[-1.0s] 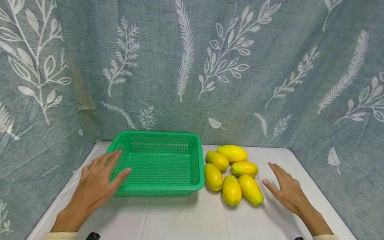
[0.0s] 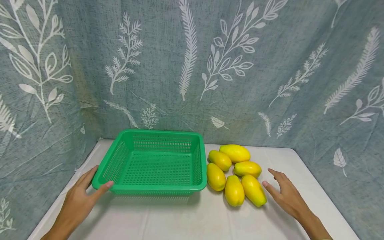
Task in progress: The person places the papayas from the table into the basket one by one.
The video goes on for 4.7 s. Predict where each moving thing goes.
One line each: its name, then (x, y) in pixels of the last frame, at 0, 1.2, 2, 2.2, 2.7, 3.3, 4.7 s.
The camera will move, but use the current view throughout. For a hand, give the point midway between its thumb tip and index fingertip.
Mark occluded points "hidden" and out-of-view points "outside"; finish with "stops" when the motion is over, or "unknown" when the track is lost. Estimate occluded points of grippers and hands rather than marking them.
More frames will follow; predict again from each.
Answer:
yellow papaya: (254, 191) (253, 190) (254, 189) (256, 186) (250, 181) (236, 172) (197, 170)
right hand: (255, 173) (244, 179) (243, 179) (245, 177) (241, 171) (228, 164) (193, 160)

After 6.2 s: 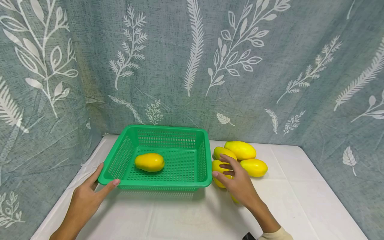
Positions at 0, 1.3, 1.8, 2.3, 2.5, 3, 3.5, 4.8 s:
yellow papaya: (236, 191) (236, 191) (236, 191) (239, 188) (239, 187) (238, 187) (238, 188) (242, 178)
right hand: (208, 162) (230, 169) (233, 172) (231, 176) (229, 176) (227, 177) (228, 177) (232, 169)

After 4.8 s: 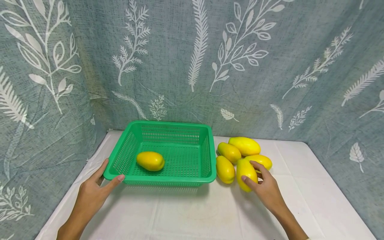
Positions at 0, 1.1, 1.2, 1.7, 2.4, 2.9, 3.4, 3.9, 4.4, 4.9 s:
yellow papaya: (247, 175) (234, 165) (232, 165) (219, 161) (200, 163) (183, 152) stops
right hand: (236, 165) (226, 157) (224, 155) (211, 152) (201, 152) (204, 154) (212, 154) (223, 154) (236, 153) (246, 152)

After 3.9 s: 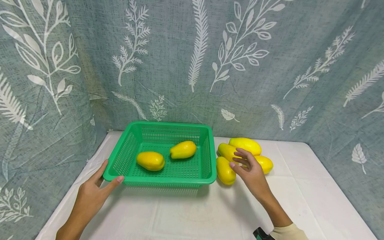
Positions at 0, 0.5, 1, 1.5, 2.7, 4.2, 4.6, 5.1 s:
yellow papaya: (260, 165) (260, 165) (260, 165) (260, 165) (255, 165) (251, 170) (255, 169) (254, 162)
right hand: (224, 154) (236, 153) (247, 152) (256, 152) (252, 159) (242, 166) (247, 165) (247, 159)

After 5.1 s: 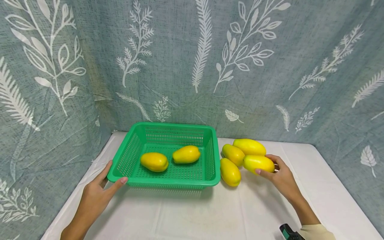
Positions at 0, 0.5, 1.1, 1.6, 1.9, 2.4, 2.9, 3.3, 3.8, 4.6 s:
yellow papaya: (259, 165) (255, 160) (246, 156) (236, 157) (230, 158) (222, 159) (180, 168) stops
right hand: (251, 160) (248, 156) (239, 152) (230, 153) (224, 154) (216, 155) (216, 155) (218, 156) (221, 159) (224, 162)

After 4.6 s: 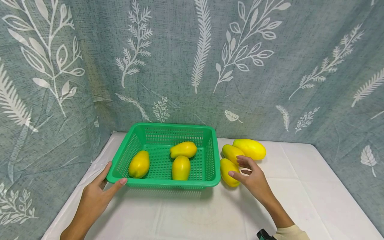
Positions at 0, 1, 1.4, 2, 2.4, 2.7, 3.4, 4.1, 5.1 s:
yellow papaya: (230, 173) (230, 173) (230, 173) (231, 173) (231, 173) (232, 172) (235, 166) (235, 160) (223, 159)
right hand: (224, 162) (221, 166) (221, 167) (222, 168) (223, 167) (223, 166) (227, 160) (229, 156) (217, 154)

